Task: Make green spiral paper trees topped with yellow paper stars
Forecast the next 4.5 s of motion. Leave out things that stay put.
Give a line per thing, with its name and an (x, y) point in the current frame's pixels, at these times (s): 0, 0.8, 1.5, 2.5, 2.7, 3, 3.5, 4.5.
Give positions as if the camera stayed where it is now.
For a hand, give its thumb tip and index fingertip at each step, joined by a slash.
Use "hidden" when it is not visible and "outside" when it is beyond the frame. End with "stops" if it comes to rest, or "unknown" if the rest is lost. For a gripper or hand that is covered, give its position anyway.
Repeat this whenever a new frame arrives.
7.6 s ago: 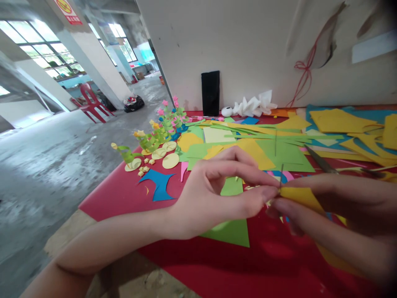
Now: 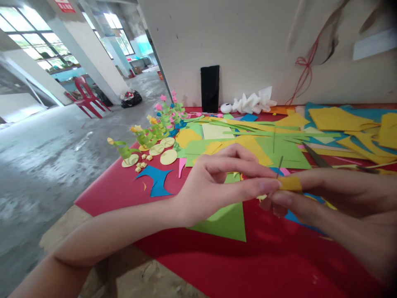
yellow paper strip: (290, 184) (275, 181) (278, 186) (276, 179) (278, 177) (275, 179) (269, 180) (271, 186)
thin metal wire: (280, 164) (261, 153) (262, 159) (262, 160) (264, 158) (257, 152) (254, 145) (255, 155)
left hand: (281, 189)/(285, 195) (270, 174)/(267, 176) (276, 179)/(267, 181) (273, 181)/(278, 180) (270, 177)/(281, 187) (265, 167)/(280, 170) (263, 164)/(270, 165) (268, 173)/(265, 171)
right hand: (268, 198)/(273, 193) (261, 189)/(256, 198) (264, 191)/(269, 212) (271, 184)/(262, 205) (265, 180)/(260, 198) (262, 188)/(249, 193) (258, 189)/(260, 203) (258, 190)/(251, 199)

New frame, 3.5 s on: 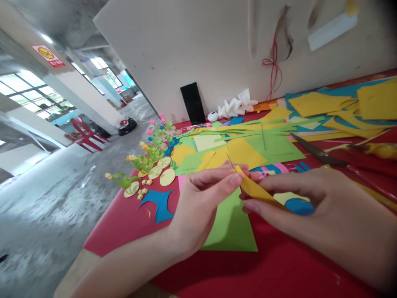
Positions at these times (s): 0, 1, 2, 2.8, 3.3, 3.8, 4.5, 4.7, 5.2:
yellow paper strip: (253, 188) (255, 194) (258, 198) (258, 197) (235, 184) (248, 187) (255, 192) (255, 193) (240, 187)
thin metal wire: (230, 159) (231, 169) (228, 175) (226, 180) (224, 180) (225, 175) (223, 162) (224, 164) (227, 171)
left hand: (242, 176)/(247, 176) (248, 184)/(241, 185) (253, 189)/(238, 188) (259, 189)/(236, 192) (253, 186)/(233, 188) (255, 192)/(260, 182) (247, 185)/(257, 186) (249, 189)/(251, 190) (258, 197)/(243, 197)
right hand: (247, 198)/(255, 211) (249, 199)/(244, 209) (252, 194)/(258, 215) (265, 194)/(266, 214) (268, 200)/(260, 210) unknown

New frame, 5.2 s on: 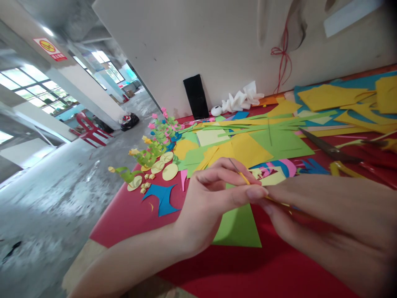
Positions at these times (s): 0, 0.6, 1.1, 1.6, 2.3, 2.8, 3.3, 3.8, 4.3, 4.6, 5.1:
yellow paper strip: (248, 182) (243, 183) (248, 187) (257, 189) (252, 184) (253, 185) (252, 187) (252, 188) (250, 190) (254, 190) (251, 188)
thin metal wire: (234, 165) (226, 171) (231, 176) (234, 158) (234, 164) (234, 151) (239, 152) (240, 158) (233, 160) (239, 148) (240, 151)
left hand: (269, 193)/(252, 192) (269, 196)/(246, 195) (273, 197)/(257, 187) (252, 178)/(265, 180) (258, 182)/(258, 181) (247, 172)/(255, 170) (252, 174)/(257, 172) (258, 178)/(251, 177) (257, 178)/(242, 174) (245, 167)/(259, 155) (249, 171)/(255, 162)
right hand: (278, 198)/(278, 219) (265, 210)/(257, 220) (260, 204)/(252, 215) (264, 193)/(277, 222) (269, 198)/(267, 220) (259, 191)/(268, 223) (253, 197)/(249, 217) (253, 193)/(244, 207) (255, 195)/(241, 209) (249, 194)/(246, 218) (244, 201)/(238, 207)

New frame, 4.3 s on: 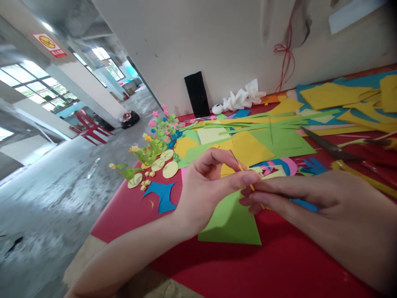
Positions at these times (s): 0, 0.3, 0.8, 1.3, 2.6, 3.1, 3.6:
yellow paper strip: (252, 187) (256, 187) (252, 185) (251, 175) (251, 166) (252, 175) (251, 175)
thin metal wire: (234, 157) (241, 145) (242, 148) (231, 148) (234, 134) (230, 136) (226, 140)
left hand: (260, 174)/(244, 171) (247, 164)/(261, 151) (251, 167)/(257, 159) (247, 162)/(250, 157) (254, 171)/(268, 167) (249, 168)/(262, 166) (253, 171)/(255, 173)
right hand: (256, 192)/(242, 206) (251, 191)/(248, 215) (245, 198)/(239, 204) unknown

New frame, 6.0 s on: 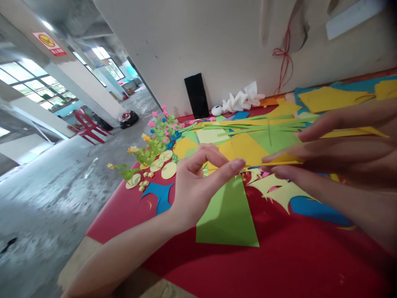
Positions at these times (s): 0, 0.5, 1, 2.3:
yellow paper strip: (264, 166) (263, 166) (260, 167) (259, 176)
left hand: (243, 162)/(228, 179) (245, 160)/(233, 184) (254, 172)/(264, 168) (262, 180)/(258, 176)

